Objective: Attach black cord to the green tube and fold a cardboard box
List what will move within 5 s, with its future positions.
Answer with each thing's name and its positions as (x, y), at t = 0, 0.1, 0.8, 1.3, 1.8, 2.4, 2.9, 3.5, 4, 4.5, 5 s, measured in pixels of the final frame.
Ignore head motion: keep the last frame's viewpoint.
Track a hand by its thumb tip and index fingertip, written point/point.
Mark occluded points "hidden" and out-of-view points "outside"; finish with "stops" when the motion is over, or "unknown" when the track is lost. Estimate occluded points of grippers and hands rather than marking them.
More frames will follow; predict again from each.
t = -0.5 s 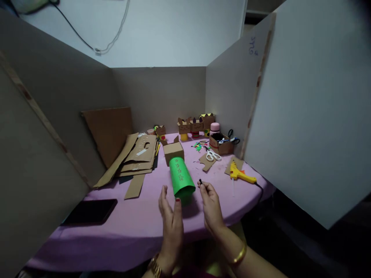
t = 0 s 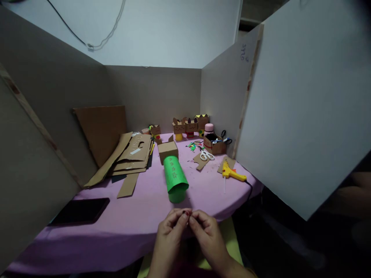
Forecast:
black cord: (187, 217) (187, 217) (181, 228) (188, 233) (185, 236) (185, 233) (190, 231) (183, 232) (187, 241) (186, 243) (185, 240)
left hand: (190, 214)/(192, 213) (188, 213)/(191, 212) (179, 212)/(182, 210) (183, 214)/(185, 219) (183, 214)/(182, 223) (185, 216)/(182, 228) (185, 219)/(184, 233) (181, 221)/(180, 227) (186, 224)/(184, 236) stops
right hand: (188, 217)/(183, 222) (190, 217)/(185, 226) (191, 238)/(189, 248) (191, 225)/(182, 239) (188, 233)/(186, 246) (189, 234)/(189, 243) (197, 230)/(199, 237) (201, 223)/(200, 234) (192, 235)/(188, 240) (186, 248)/(192, 246) (189, 240)/(190, 238)

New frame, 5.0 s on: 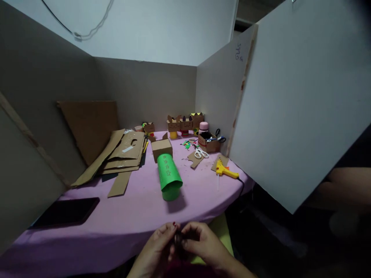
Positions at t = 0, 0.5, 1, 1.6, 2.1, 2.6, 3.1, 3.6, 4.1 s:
black cord: (178, 239) (181, 234) (185, 228) (176, 224) (181, 227) (187, 231) (194, 236) (188, 245) (180, 245)
yellow hot glue gun: (223, 170) (223, 170) (223, 170) (222, 167) (222, 166) (222, 171) (200, 200) (196, 205) (194, 211)
left hand: (179, 226)/(177, 236) (176, 226)/(178, 232) (186, 233)/(187, 224) (181, 226)/(181, 227) unknown
right hand: (182, 239)/(183, 237) (197, 213)/(190, 213) (181, 234)/(174, 239) (220, 176)/(220, 167) (225, 170)/(226, 165) (223, 182)/(225, 171) (198, 214)/(203, 197) (195, 220)/(201, 197) (185, 226)/(187, 217)

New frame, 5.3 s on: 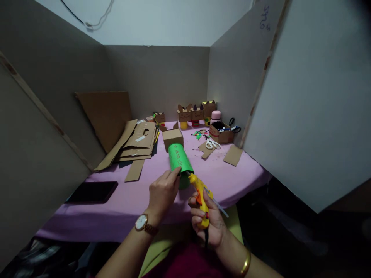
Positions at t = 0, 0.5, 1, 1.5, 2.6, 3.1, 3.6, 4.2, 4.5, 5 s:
left hand: (179, 177)/(180, 168) (179, 175)/(181, 168) (180, 175)/(182, 168) (180, 176)/(182, 169) (178, 186)/(182, 185) (180, 187)/(184, 188) stops
right hand: (205, 192)/(198, 195) (205, 191)/(199, 196) (205, 191)/(199, 196) (205, 192)/(200, 200) (205, 193)/(201, 201) (205, 194)/(202, 202) (204, 193)/(202, 204) (204, 194)/(200, 201) (205, 194)/(201, 200) (206, 194)/(203, 203)

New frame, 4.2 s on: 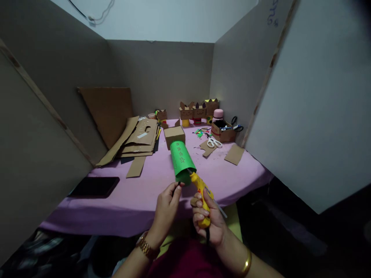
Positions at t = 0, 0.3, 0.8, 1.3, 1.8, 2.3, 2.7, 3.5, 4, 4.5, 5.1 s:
black cord: (179, 185) (179, 184) (179, 183) (181, 183) (184, 181) (185, 178) (183, 180) (183, 182) (180, 179) stops
yellow hot glue gun: (202, 192) (203, 192) (203, 192) (202, 192) (209, 193) (206, 189) (208, 189) (207, 190) (209, 195) (207, 191) (205, 192)
left hand: (182, 187)/(186, 185) (182, 186)/(186, 183) (181, 186)/(186, 183) (183, 186)/(187, 182) (187, 182)/(191, 185) (188, 180)/(192, 181) (186, 182)/(190, 182) (186, 183)/(189, 184) (182, 180)/(183, 189) stops
right hand: (205, 191)/(201, 198) (206, 191)/(201, 197) (207, 191)/(203, 200) (206, 191)/(203, 200) (212, 194)/(210, 203) (207, 189)/(204, 197) (207, 189)/(204, 195) (205, 189)/(201, 195) (211, 192)/(206, 199) (206, 192)/(200, 197) (198, 200)/(201, 200)

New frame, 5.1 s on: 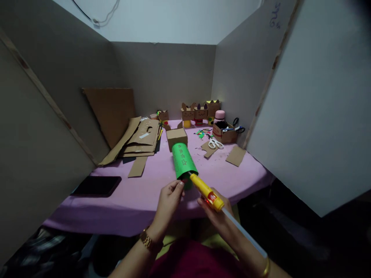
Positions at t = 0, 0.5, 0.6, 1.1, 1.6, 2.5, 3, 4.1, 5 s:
black cord: (182, 181) (181, 180) (181, 180) (181, 180) (188, 182) (190, 185) (189, 190) stops
yellow hot glue gun: (207, 192) (207, 196) (208, 197) (208, 195) (218, 198) (218, 192) (216, 183) (237, 165) (239, 167)
left hand: (185, 182)/(186, 192) (185, 182)/(186, 190) (185, 182)/(185, 192) (184, 182)/(185, 192) (192, 182)/(195, 187) (193, 176)/(198, 177) (192, 178)/(195, 182) (192, 178)/(194, 178) (192, 179)/(193, 179)
right hand: (200, 201)/(202, 201) (213, 192)/(209, 190) (214, 192)/(210, 191) (212, 192)/(208, 189) (221, 197)/(215, 190) (213, 195)/(211, 190) (207, 188)/(207, 183) (240, 171)/(241, 160) (191, 180)/(191, 187)

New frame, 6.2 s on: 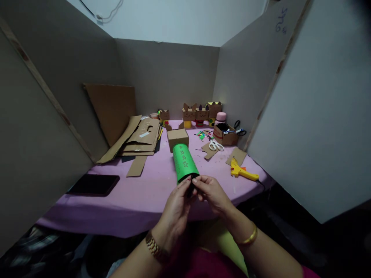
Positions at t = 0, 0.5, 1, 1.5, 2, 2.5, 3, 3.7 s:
left hand: (193, 181)/(194, 178) (194, 181)/(195, 179) (188, 184)/(192, 184) (188, 179)/(189, 167) (188, 175)/(191, 168) stops

